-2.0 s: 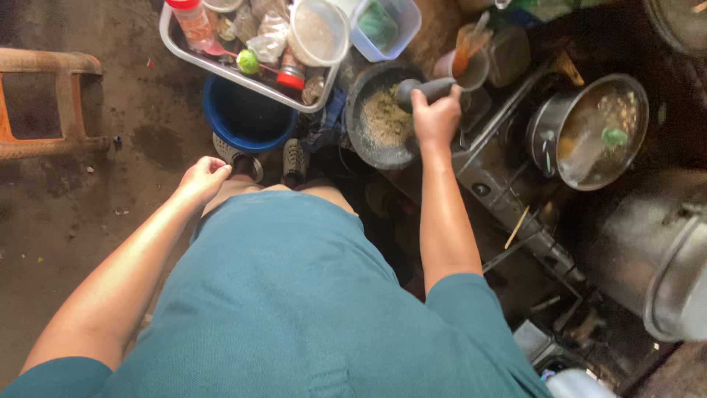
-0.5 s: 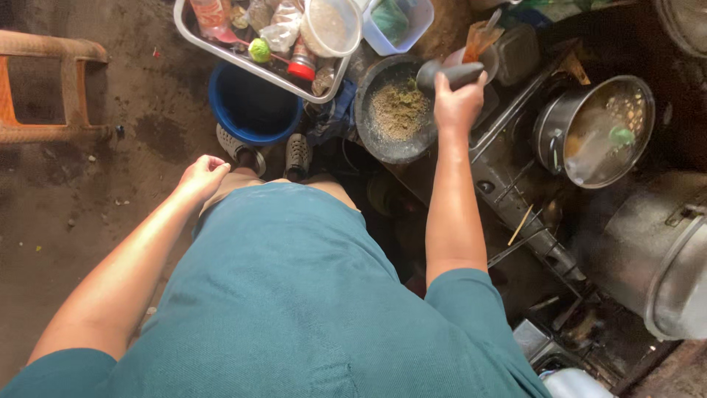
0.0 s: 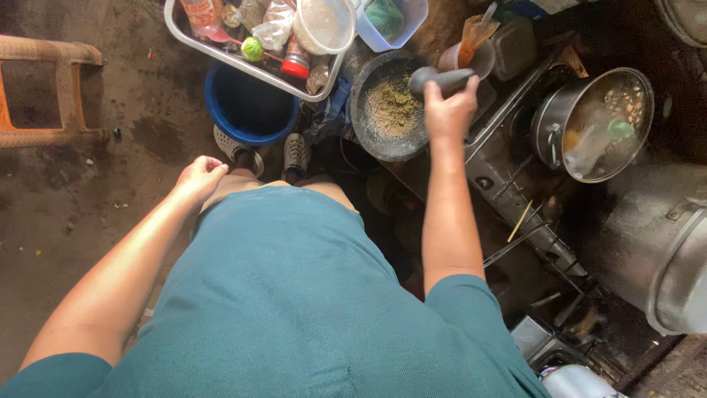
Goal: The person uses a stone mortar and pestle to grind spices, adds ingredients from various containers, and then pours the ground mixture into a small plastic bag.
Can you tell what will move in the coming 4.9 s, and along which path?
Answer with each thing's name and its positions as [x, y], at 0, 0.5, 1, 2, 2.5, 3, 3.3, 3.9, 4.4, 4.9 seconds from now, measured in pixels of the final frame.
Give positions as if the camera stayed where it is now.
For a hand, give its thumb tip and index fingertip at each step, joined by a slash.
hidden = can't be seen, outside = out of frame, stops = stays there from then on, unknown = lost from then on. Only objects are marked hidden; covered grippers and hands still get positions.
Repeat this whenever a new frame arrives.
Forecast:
dark gray stone pestle: [441, 82] [418, 96] [406, 96] [409, 101] [429, 102] [440, 109] [424, 112] [445, 111] [434, 117] [434, 107]
right hand: [430, 84]/[455, 74] [406, 99]/[428, 89] [394, 98]/[422, 83] [397, 102]/[423, 91] [421, 104]/[446, 95] [429, 109]/[456, 102] [412, 113]/[433, 104] [433, 112]/[460, 107] [425, 119]/[458, 111] [426, 106]/[444, 99]

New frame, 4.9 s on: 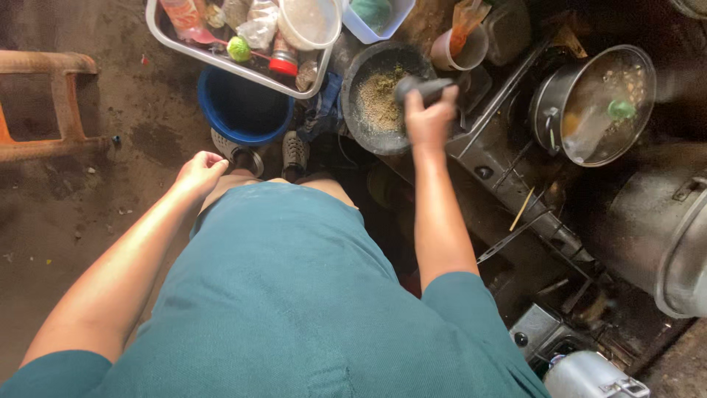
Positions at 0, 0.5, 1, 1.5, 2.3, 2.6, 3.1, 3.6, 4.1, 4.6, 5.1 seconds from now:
dark gray stone pestle: [423, 91] [417, 84] [410, 75] [411, 70] [420, 81] [419, 71] [399, 74] [414, 90] [416, 83] [421, 101] [414, 108]
right hand: [415, 90]/[433, 82] [403, 84]/[435, 72] [397, 78]/[428, 62] [401, 71]/[431, 54] [408, 83]/[436, 72] [410, 75]/[442, 60] [388, 81]/[405, 68] [400, 89]/[429, 78] [405, 86]/[431, 71] [412, 99]/[441, 89] [405, 105]/[427, 101]

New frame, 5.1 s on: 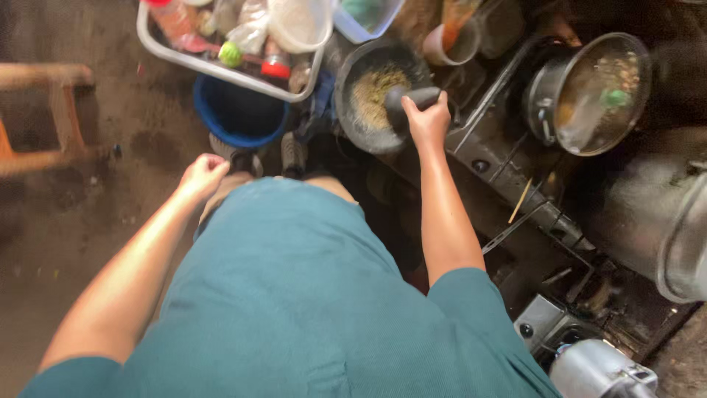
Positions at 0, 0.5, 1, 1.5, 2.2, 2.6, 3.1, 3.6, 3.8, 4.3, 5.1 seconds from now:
dark gray stone pestle: [414, 101] [405, 105] [401, 100] [404, 100] [420, 95] [411, 89] [406, 110] [403, 112] [402, 116] [401, 111] [387, 106]
left hand: [228, 164]/[221, 162] [238, 159]/[232, 157] [245, 156]/[239, 156] [254, 157]/[249, 158] [230, 156]/[224, 154] [232, 157]/[226, 157] [235, 150]/[230, 151] [230, 158]/[224, 158] [232, 158]/[227, 158] [231, 162]/[225, 163] [220, 164]/[214, 164]
right hand: [405, 98]/[427, 93] [404, 129]/[414, 105] [392, 114]/[404, 97] [396, 100]/[417, 95] [419, 95]/[421, 114] [400, 89]/[420, 91] [394, 116]/[423, 110] [398, 107]/[413, 113] [398, 110]/[415, 113] [395, 110]/[420, 109] [384, 108]/[411, 96]

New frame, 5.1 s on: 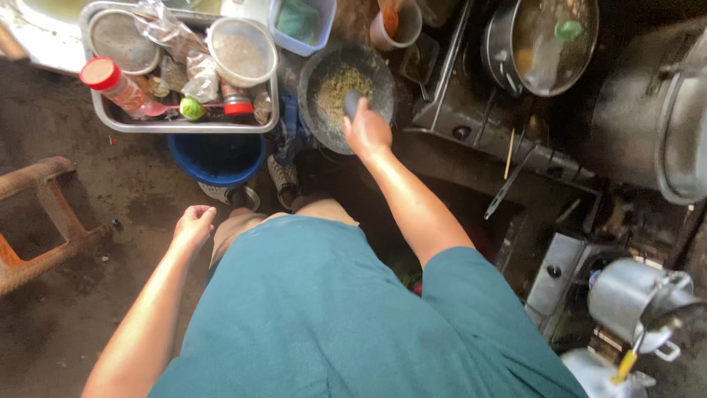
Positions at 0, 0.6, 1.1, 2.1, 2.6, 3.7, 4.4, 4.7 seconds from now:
dark gray stone pestle: [355, 108] [361, 85] [352, 110] [363, 81] [370, 97] [371, 105] [366, 104] [362, 104]
right hand: [352, 111]/[376, 91] [356, 86]/[374, 86] [345, 119]/[367, 106] [355, 85]/[375, 83] [360, 101]/[383, 94] [364, 109]/[386, 99] [358, 118]/[381, 103] [357, 115]/[379, 99]

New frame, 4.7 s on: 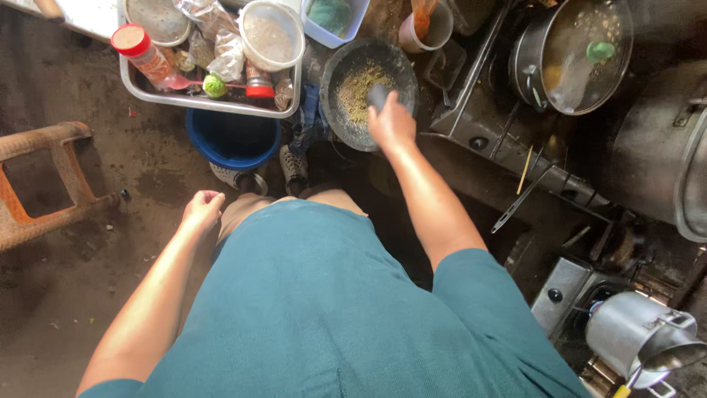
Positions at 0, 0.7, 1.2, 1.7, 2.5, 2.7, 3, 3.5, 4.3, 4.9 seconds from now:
dark gray stone pestle: [380, 101] [370, 120] [385, 102] [387, 73] [371, 93] [374, 95] [371, 115] [376, 104] [363, 111] [389, 85]
right hand: [374, 111]/[396, 98] [363, 131]/[389, 115] [377, 104]/[400, 98] [379, 72]/[398, 73] [363, 101]/[386, 93] [367, 99]/[391, 91] [364, 121]/[387, 114] [369, 103]/[389, 102] [358, 111]/[384, 97] [386, 87]/[397, 97]

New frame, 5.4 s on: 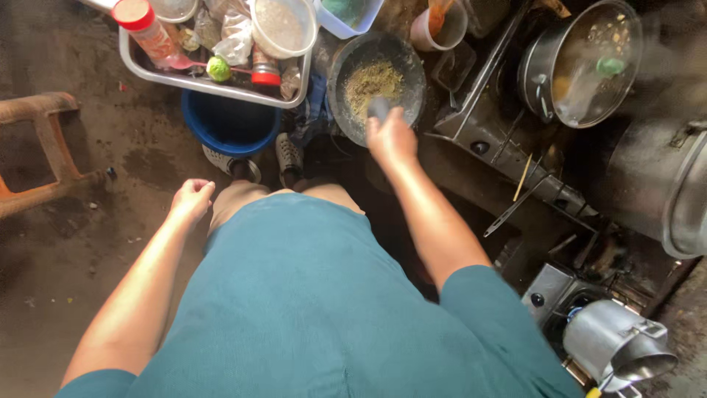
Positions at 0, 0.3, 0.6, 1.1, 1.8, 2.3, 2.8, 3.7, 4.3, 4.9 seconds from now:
dark gray stone pestle: [381, 113] [369, 107] [408, 75] [385, 116] [371, 120] [378, 101] [381, 101] [393, 74] [384, 105] [375, 103]
right hand: [372, 118]/[394, 113] [362, 116]/[387, 105] [397, 76]/[410, 94] [376, 122]/[399, 114] [363, 126]/[388, 116] [372, 106]/[391, 101] [374, 101]/[395, 98] [386, 69]/[409, 67] [381, 104]/[398, 109] [368, 100]/[389, 97]

